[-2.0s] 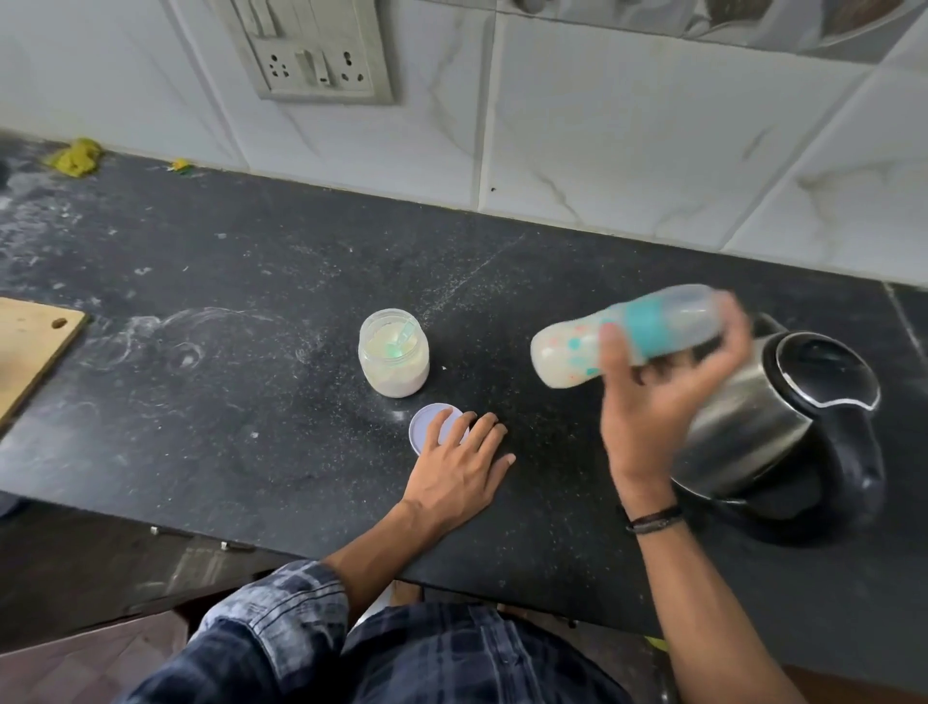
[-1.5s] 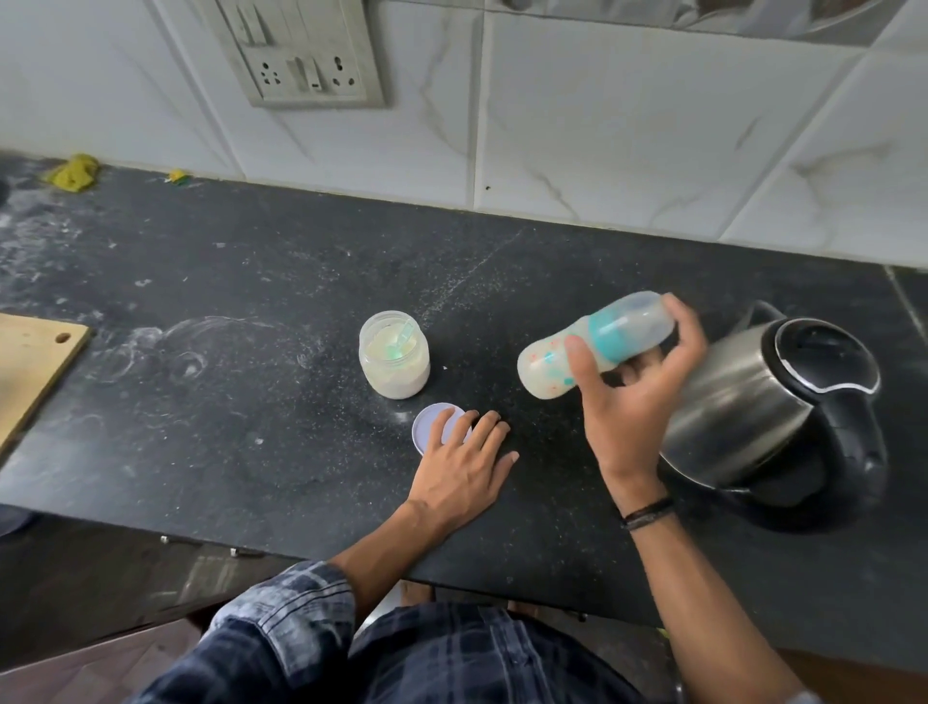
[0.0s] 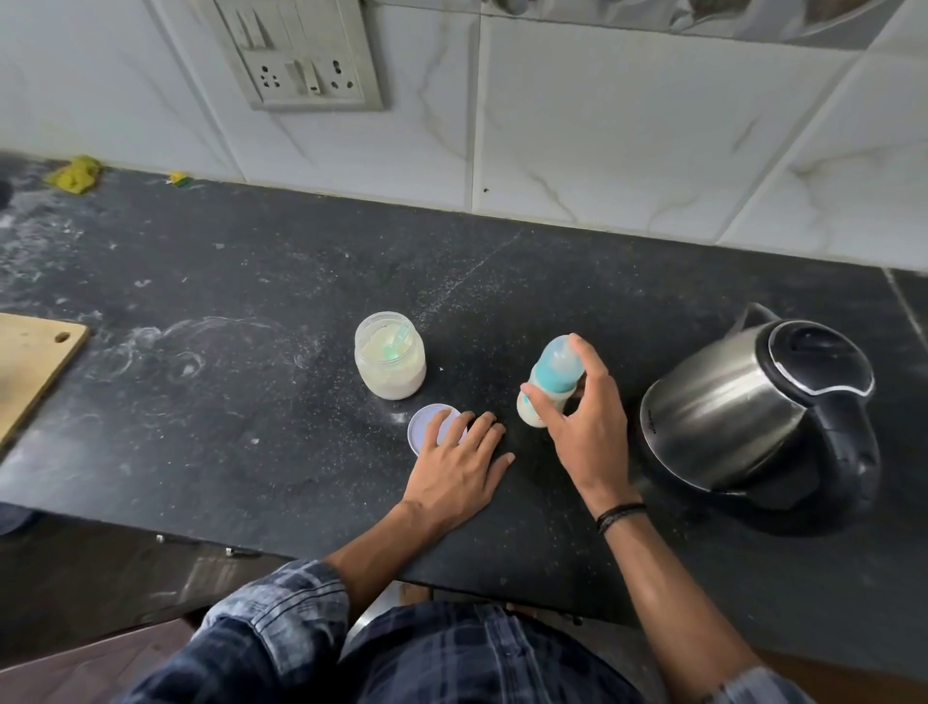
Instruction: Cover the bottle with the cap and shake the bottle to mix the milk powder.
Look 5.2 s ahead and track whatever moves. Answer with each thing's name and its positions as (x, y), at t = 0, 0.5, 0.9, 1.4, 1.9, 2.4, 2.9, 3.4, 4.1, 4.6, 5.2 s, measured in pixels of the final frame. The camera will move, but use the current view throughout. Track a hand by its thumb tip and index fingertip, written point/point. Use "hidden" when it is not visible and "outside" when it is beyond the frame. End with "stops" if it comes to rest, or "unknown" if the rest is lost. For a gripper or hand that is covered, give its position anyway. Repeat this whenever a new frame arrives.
baby bottle with teal collar and clear cap: (551, 382) (536, 393) (535, 391) (566, 358) (570, 340) (588, 334) (669, 314) (687, 313) (599, 340) (582, 344) (592, 342)
right hand: (525, 389)/(576, 336) (508, 408)/(566, 348) (509, 406)/(557, 345) (533, 369)/(618, 310) (553, 340)/(659, 281) (573, 333)/(679, 282) (621, 306)/(748, 285) (631, 316)/(763, 296) (585, 336)/(690, 292) (575, 345)/(672, 298) (580, 331)/(680, 295)

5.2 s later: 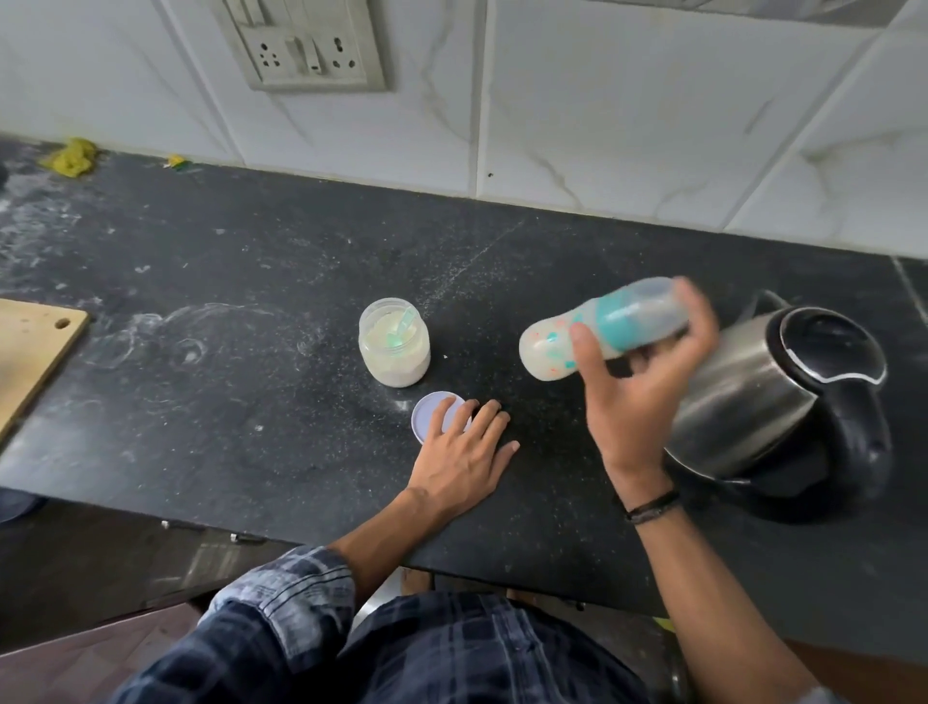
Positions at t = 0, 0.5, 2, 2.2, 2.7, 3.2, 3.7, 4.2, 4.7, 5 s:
baby bottle with teal collar and clear cap: (603, 328) (583, 330) (618, 301) (605, 320) (546, 368) (545, 369) (583, 326) (683, 278) (699, 269) (736, 257)
right hand: (591, 317)/(694, 280) (575, 326)/(673, 280) (593, 294)/(692, 267) (582, 317)/(672, 277) (523, 383)/(553, 330) (518, 394)/(562, 330) (545, 338)/(654, 263) (598, 295)/(757, 255) (635, 281)/(762, 251) (652, 267)/(803, 247)

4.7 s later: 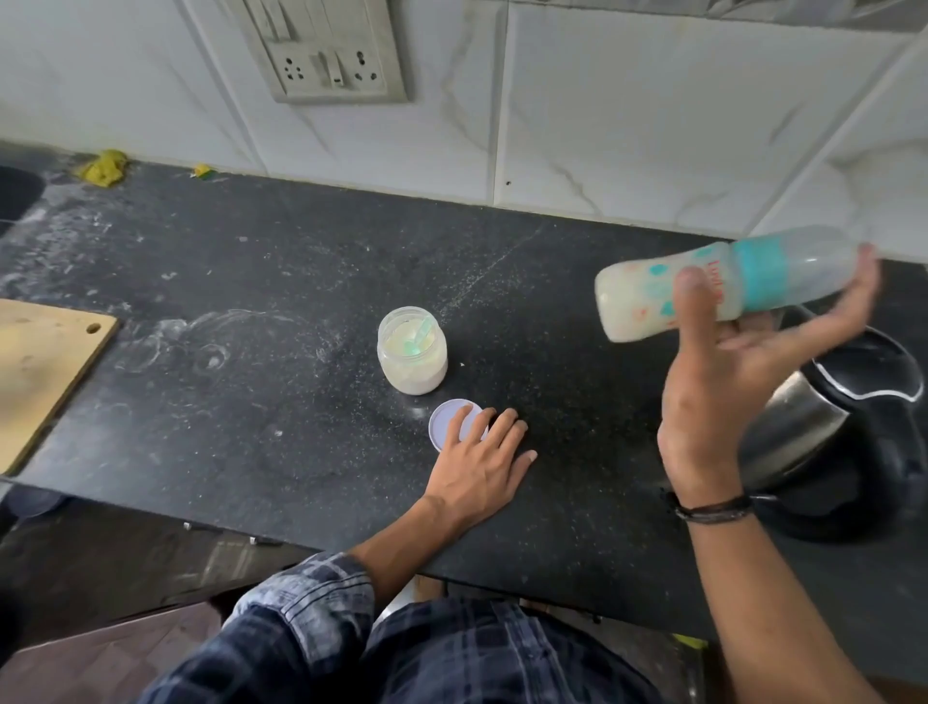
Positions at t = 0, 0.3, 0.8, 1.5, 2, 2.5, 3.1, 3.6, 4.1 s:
baby bottle with teal collar and clear cap: (725, 283) (764, 272) (734, 277) (642, 304) (670, 284) (764, 267) (690, 281) (757, 283) (749, 283)
right hand: (658, 295)/(791, 265) (676, 282)/(835, 261) (674, 286)/(814, 255) (630, 301)/(749, 250) (642, 278)/(773, 231) (686, 268)/(841, 248) (652, 282)/(795, 243) (685, 291)/(834, 273) (695, 285)/(837, 280)

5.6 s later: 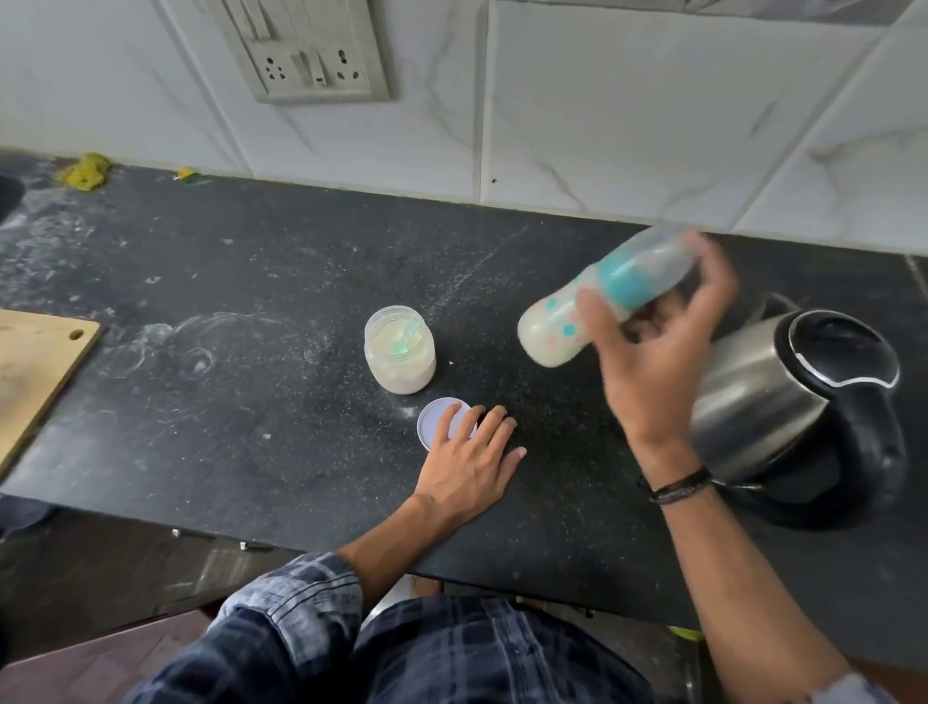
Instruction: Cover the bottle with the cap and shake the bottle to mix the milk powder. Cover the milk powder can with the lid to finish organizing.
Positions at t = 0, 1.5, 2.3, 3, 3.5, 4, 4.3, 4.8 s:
baby bottle with teal collar and clear cap: (606, 295) (641, 300) (603, 316) (666, 291) (673, 301) (564, 345) (551, 360) (551, 360)
left hand: (517, 447)/(503, 419) (519, 447)/(505, 419) (519, 449)/(506, 420) (518, 448)/(504, 420) (519, 447)/(505, 419) (517, 447)/(503, 420) (517, 448)/(505, 423) (441, 444)/(444, 427)
right hand: (600, 287)/(713, 242) (618, 300)/(738, 263) (593, 315)/(699, 267) (631, 294)/(754, 261) (638, 304)/(760, 278) (545, 357)/(584, 306) (534, 375)/(562, 324) (486, 426)/(492, 402)

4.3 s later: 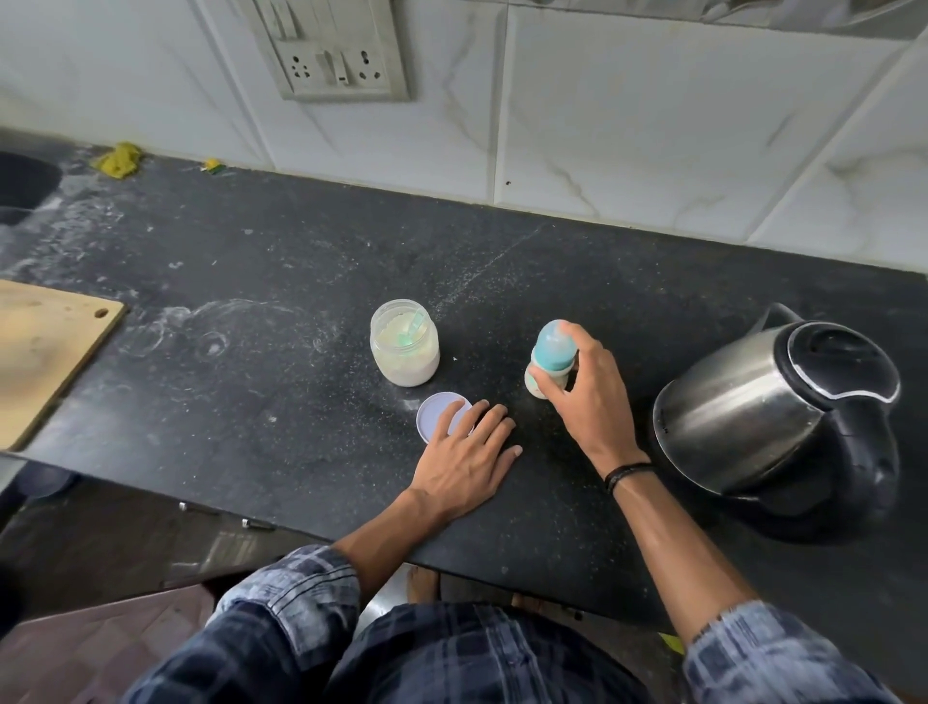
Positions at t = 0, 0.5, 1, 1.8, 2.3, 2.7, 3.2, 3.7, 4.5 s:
round lavender jar lid: (444, 420) (448, 420) (450, 412) (409, 291) (405, 320) stops
left hand: (514, 446)/(504, 421) (438, 436)/(442, 420) (372, 391)/(364, 357) (416, 359)/(372, 303) (413, 365)/(388, 310) (418, 364)/(383, 309) stops
right hand: (533, 374)/(564, 326) (484, 421)/(490, 398) (425, 433)/(443, 372) (383, 310)/(417, 288) (384, 348)/(408, 316) (382, 360)/(409, 325) (388, 347)/(392, 282) (363, 346)/(404, 279) (378, 320)/(413, 265)

